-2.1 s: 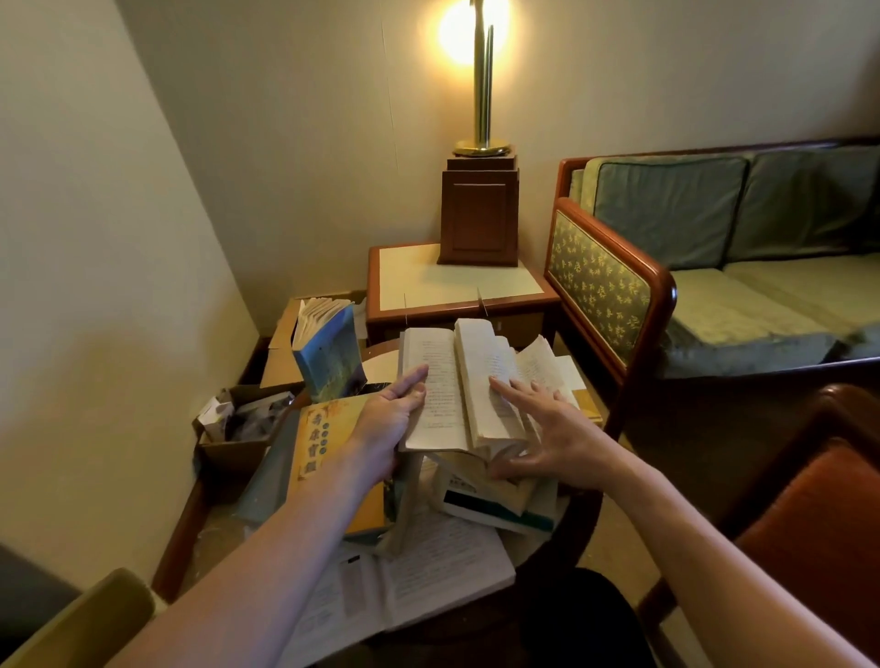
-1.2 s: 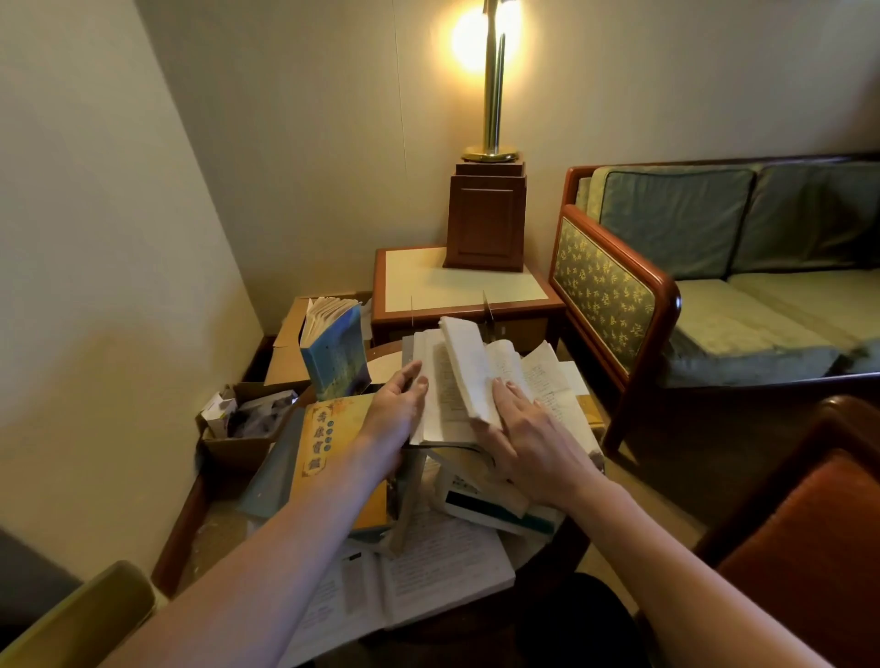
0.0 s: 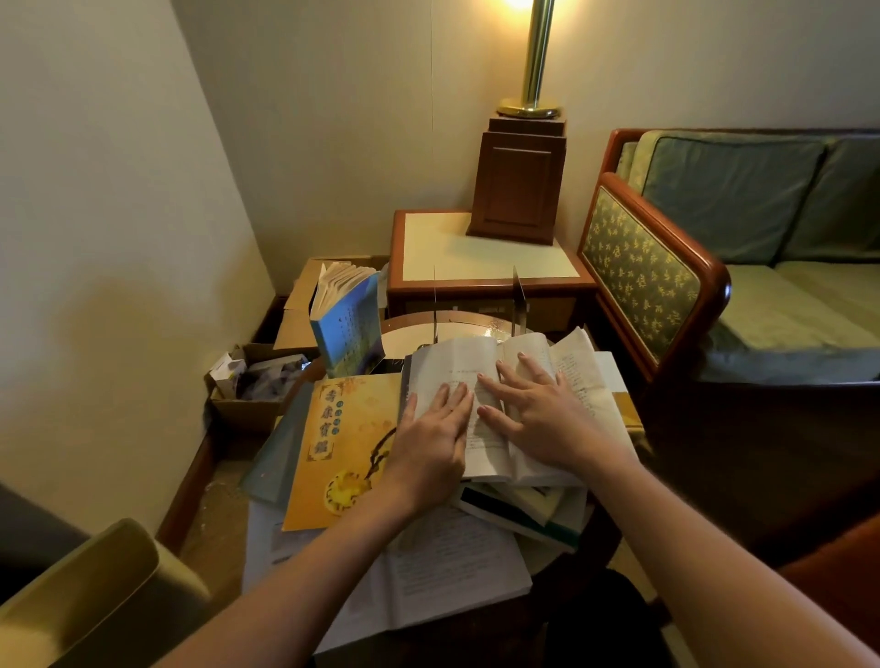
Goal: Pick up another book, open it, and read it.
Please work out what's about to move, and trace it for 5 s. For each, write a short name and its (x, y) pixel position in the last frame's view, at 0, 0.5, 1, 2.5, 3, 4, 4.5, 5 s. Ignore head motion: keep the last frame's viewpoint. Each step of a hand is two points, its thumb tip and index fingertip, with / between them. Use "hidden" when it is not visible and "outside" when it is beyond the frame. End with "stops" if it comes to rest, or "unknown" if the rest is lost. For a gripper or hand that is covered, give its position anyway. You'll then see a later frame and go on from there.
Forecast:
dark gray-blue paperback book: (500, 410) (503, 413) (502, 412) (501, 412) (501, 413) (506, 396) (511, 397) (506, 391)
left hand: (469, 423)/(472, 381) (459, 407)/(460, 372) (455, 403)/(463, 360) (454, 407)/(433, 372) (463, 396)/(416, 353) (467, 420)/(453, 364) (471, 416)/(455, 355) (442, 355)/(446, 340)
right hand: (480, 405)/(478, 368) (482, 403)/(476, 372) (479, 406)/(474, 373) (480, 406)/(473, 374) (480, 407)/(473, 375) (492, 422)/(516, 355) (522, 397)/(588, 320) (451, 403)/(504, 318)

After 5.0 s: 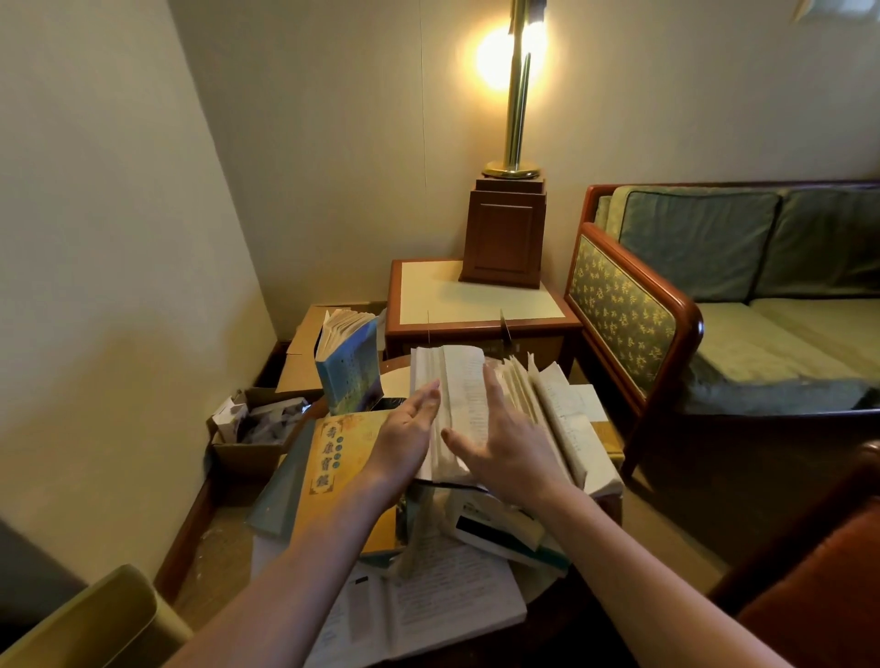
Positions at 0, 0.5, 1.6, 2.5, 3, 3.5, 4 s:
dark gray-blue paperback book: (492, 420) (489, 424) (489, 446) stops
left hand: (435, 389)/(438, 375) (460, 439)/(418, 384) (439, 422)/(437, 395) (440, 423)/(439, 392) (448, 494)/(446, 455) (438, 433)/(430, 403) (444, 467)/(405, 430)
right hand: (443, 431)/(488, 355) (461, 436)/(459, 392) (456, 450)/(455, 406) stops

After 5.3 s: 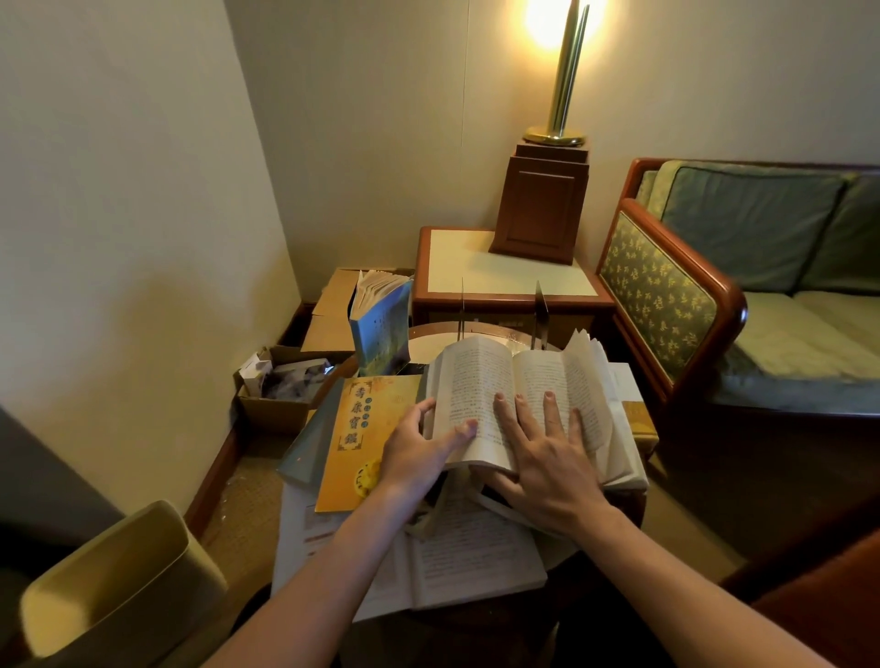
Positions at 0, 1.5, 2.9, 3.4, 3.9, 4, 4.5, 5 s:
left hand: (475, 420)/(438, 394) (489, 420)/(457, 356) (474, 408)/(469, 376) (467, 442)/(466, 404) (467, 416)/(470, 378) (466, 401)/(469, 366) (468, 463)/(468, 415) (463, 402)/(463, 366)
right hand: (475, 465)/(504, 389) (535, 396)/(558, 351) (488, 425)/(486, 382) stops

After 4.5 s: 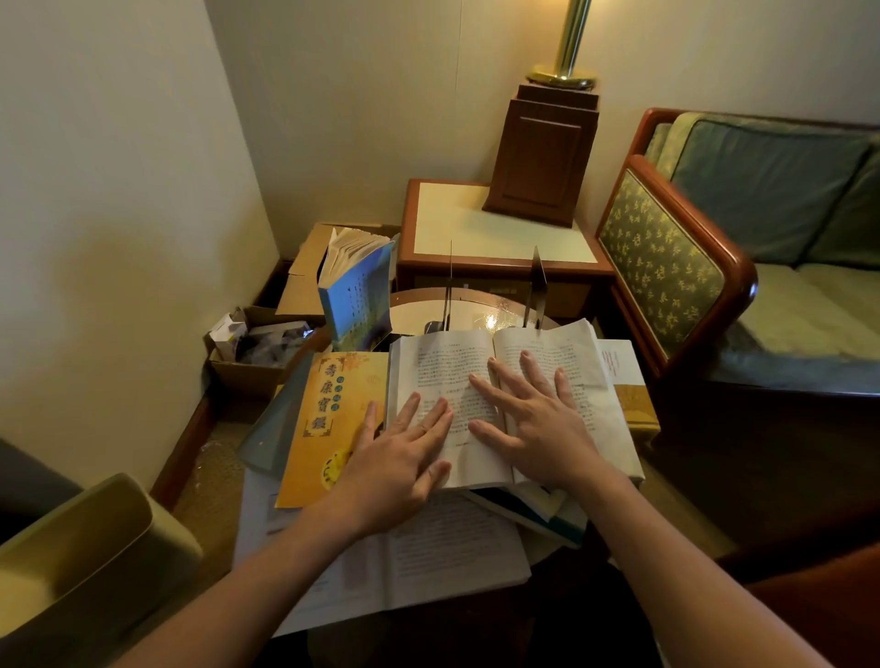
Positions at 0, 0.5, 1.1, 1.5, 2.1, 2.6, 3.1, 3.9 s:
dark gray-blue paperback book: (503, 405) (502, 405) (504, 406) (502, 404) (506, 401) (505, 399) (524, 408) (525, 408)
left hand: (450, 458)/(452, 401) (447, 385)/(449, 343) (447, 427)/(430, 379) (444, 425)/(426, 379) (453, 411)/(415, 374) (456, 420)/(417, 374) (479, 414)/(431, 375) (481, 417)/(425, 378)
right hand: (473, 419)/(472, 370) (469, 419)/(469, 370) (479, 428)/(493, 369) (531, 420)/(560, 376) (569, 419)/(609, 364) (590, 391)/(577, 347) (620, 428)/(607, 373) (616, 429)/(602, 376)

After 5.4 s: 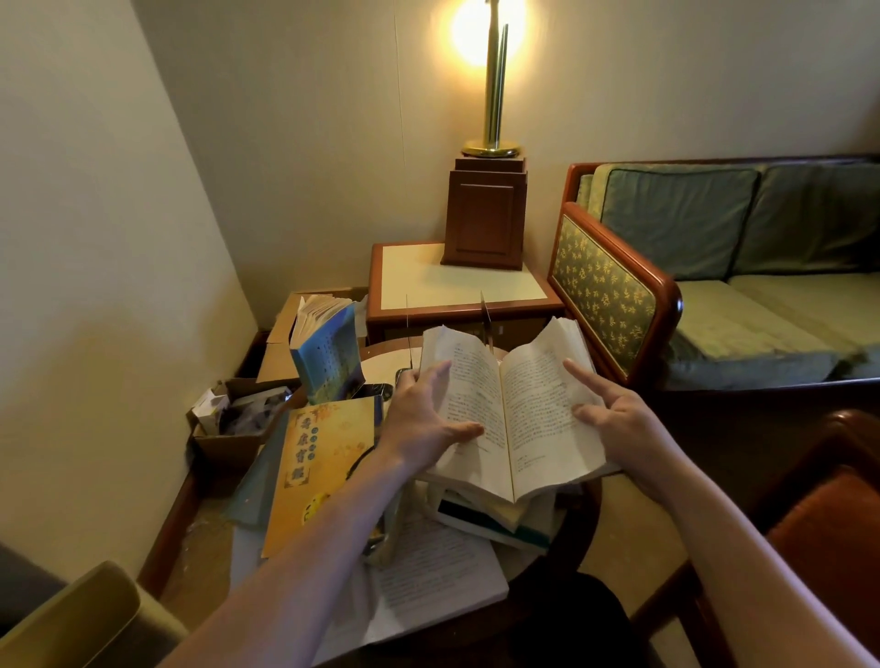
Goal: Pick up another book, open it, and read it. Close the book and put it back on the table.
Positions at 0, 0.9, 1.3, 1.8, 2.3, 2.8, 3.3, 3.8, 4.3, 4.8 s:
dark gray-blue paperback book: (505, 413) (541, 416) (466, 429) (396, 444) (395, 423) (411, 409) (406, 433) (412, 434) (395, 414) (412, 451)
left hand: (487, 423)/(445, 351) (538, 431)/(535, 399) (445, 397)/(421, 357) (379, 389)/(372, 349) (363, 368)/(359, 337) (391, 371)/(380, 339) (380, 408)/(371, 365) (387, 405)/(375, 355) (369, 387)/(357, 339) (355, 344)/(375, 327)
right hand: (570, 404)/(562, 357) (562, 399)/(578, 346) (494, 410)/(503, 341) (426, 370)/(421, 343) (427, 366)/(418, 343) (450, 376)/(436, 350) (436, 370)/(430, 334) (448, 366)/(437, 340) (436, 403)/(428, 361) (452, 401)/(431, 363)

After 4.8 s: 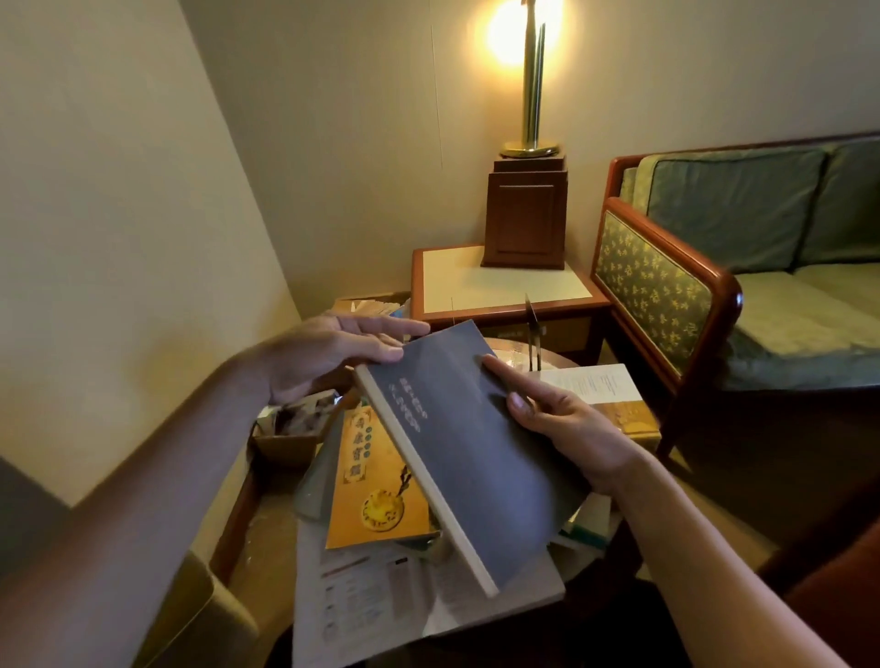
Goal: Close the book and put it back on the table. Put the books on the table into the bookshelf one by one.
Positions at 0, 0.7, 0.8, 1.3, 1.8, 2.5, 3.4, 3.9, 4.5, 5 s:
dark gray-blue paperback book: (470, 448) (390, 379) (386, 358) (397, 315) (396, 349) (416, 352) (403, 351) stops
cream paperback book with red dots: (561, 427) (561, 427) (561, 427) (561, 427) (561, 427) (561, 427) (524, 400) (480, 432) (407, 412) (325, 405)
left hand: (416, 345)/(431, 329) (380, 325)/(396, 322) (374, 306)/(389, 303) (383, 285)/(392, 277) (385, 333)/(395, 323) (394, 365)/(406, 338) (460, 452)/(433, 411) (453, 450)/(430, 411) (466, 424)/(466, 404) (433, 394)/(447, 361)
right hand: (508, 399)/(485, 363) (498, 409)/(502, 379) (493, 410)/(499, 380) (495, 408)/(503, 373) (493, 407)/(502, 375) (492, 409)/(502, 375) (468, 428)/(502, 376) (497, 405)/(496, 364) (527, 356)/(510, 344) (517, 355)/(496, 333)

